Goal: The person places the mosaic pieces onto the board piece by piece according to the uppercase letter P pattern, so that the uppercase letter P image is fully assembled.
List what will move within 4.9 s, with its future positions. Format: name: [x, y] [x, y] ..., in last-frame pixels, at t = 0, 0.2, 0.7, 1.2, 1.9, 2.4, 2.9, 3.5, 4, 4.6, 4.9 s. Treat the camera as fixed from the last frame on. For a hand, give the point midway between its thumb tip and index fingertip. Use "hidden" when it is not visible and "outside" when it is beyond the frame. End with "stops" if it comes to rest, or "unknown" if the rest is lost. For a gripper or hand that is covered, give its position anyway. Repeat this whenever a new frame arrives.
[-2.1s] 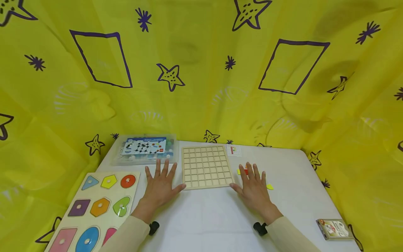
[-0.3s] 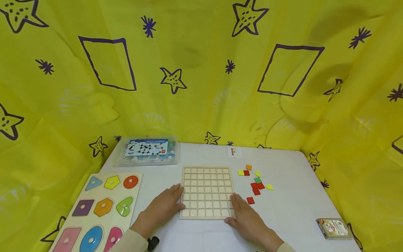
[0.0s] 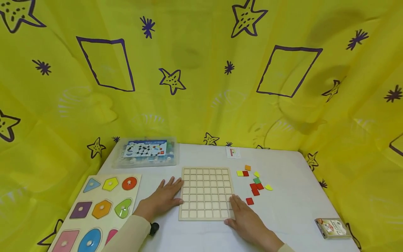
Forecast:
yellow mosaic tile: [268, 188] [268, 188] [268, 188] [268, 188] [268, 188] [268, 188] [269, 186] [268, 185] [268, 184] [263, 177] [252, 173]
right hand: [231, 212] [231, 216] [232, 219] [231, 218] [255, 188] [271, 186] [271, 187] [273, 186] [271, 186] [267, 178] [256, 175]

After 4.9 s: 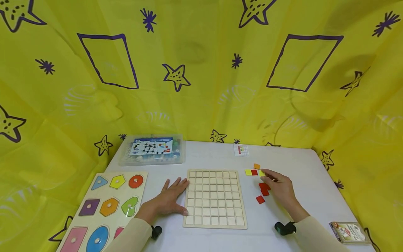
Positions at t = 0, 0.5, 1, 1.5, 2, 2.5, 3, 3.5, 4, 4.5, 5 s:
yellow mosaic tile: [261, 174] [242, 170] [225, 174] [221, 177] [221, 179] stops
right hand: [266, 175] [244, 171] [228, 175] [224, 178] [223, 180] [223, 181] [223, 182] [224, 182] [225, 177] [231, 172] [255, 160]

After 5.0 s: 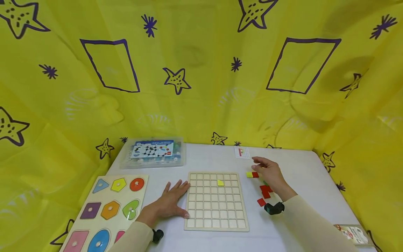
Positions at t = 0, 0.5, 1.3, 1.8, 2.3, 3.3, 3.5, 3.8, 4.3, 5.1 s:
orange square tile: [258, 168] [258, 168] [257, 168] [258, 168] [258, 167] [250, 164] [245, 165] [238, 168] [228, 171] [218, 177]
right hand: [256, 162] [264, 164] [262, 169] [263, 171] [263, 169] [255, 164] [251, 166] [244, 169] [233, 172] [223, 179]

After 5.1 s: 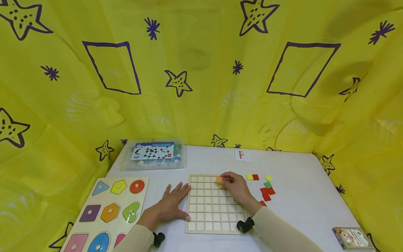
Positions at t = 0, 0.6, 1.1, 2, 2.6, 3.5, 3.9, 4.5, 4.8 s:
right hand: [223, 181] [220, 184] [218, 186] [219, 186] [220, 182] [246, 174] [265, 174] [274, 182] [272, 183]

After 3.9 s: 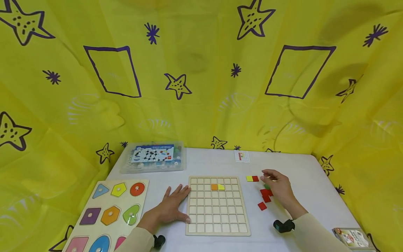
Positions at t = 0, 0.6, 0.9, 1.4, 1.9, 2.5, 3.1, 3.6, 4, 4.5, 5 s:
red square tile: [271, 193] [271, 193] [271, 193] [271, 193] [272, 193] [273, 199] [274, 196] [276, 190] [274, 186] [263, 180] [253, 175]
right hand: [265, 175] [274, 183] [272, 184] [271, 185] [274, 190] [276, 199] [279, 197] [281, 192] [279, 188] [269, 180] [258, 176]

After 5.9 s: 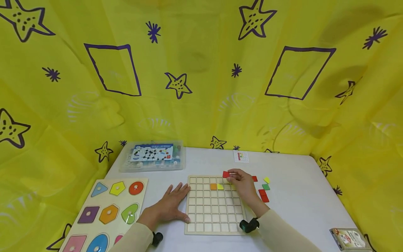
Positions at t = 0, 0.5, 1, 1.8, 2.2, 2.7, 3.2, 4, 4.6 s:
red square tile: [226, 174] [218, 176] [213, 178] [208, 182] [206, 184] stops
right hand: [231, 176] [223, 177] [217, 179] [211, 183] [211, 186] [210, 188] [210, 187] [211, 180] [220, 177]

